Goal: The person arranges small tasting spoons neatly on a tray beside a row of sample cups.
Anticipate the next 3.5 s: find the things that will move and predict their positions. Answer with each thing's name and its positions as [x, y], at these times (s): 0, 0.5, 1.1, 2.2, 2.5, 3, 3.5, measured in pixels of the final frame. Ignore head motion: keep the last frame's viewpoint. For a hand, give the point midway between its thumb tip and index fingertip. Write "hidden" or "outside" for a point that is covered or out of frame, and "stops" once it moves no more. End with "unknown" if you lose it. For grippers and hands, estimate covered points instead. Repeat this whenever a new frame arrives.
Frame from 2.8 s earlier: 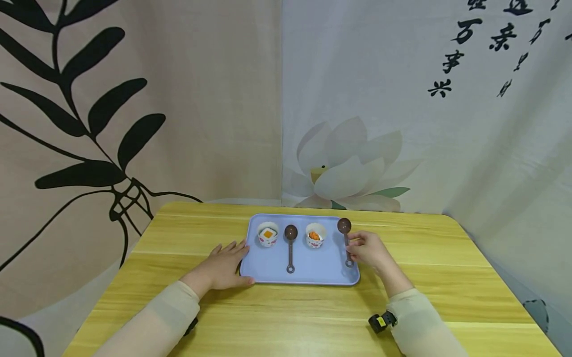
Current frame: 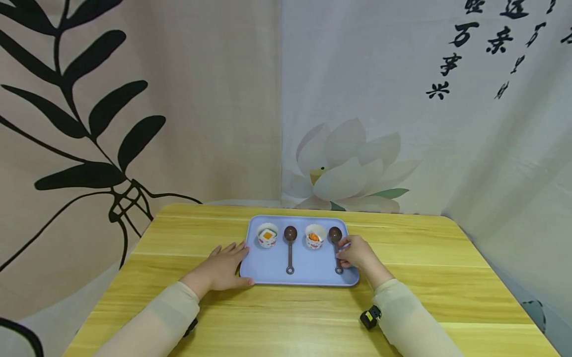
right hand: [332, 252] [332, 252] [332, 253] [342, 251] [346, 252] [352, 255] unknown

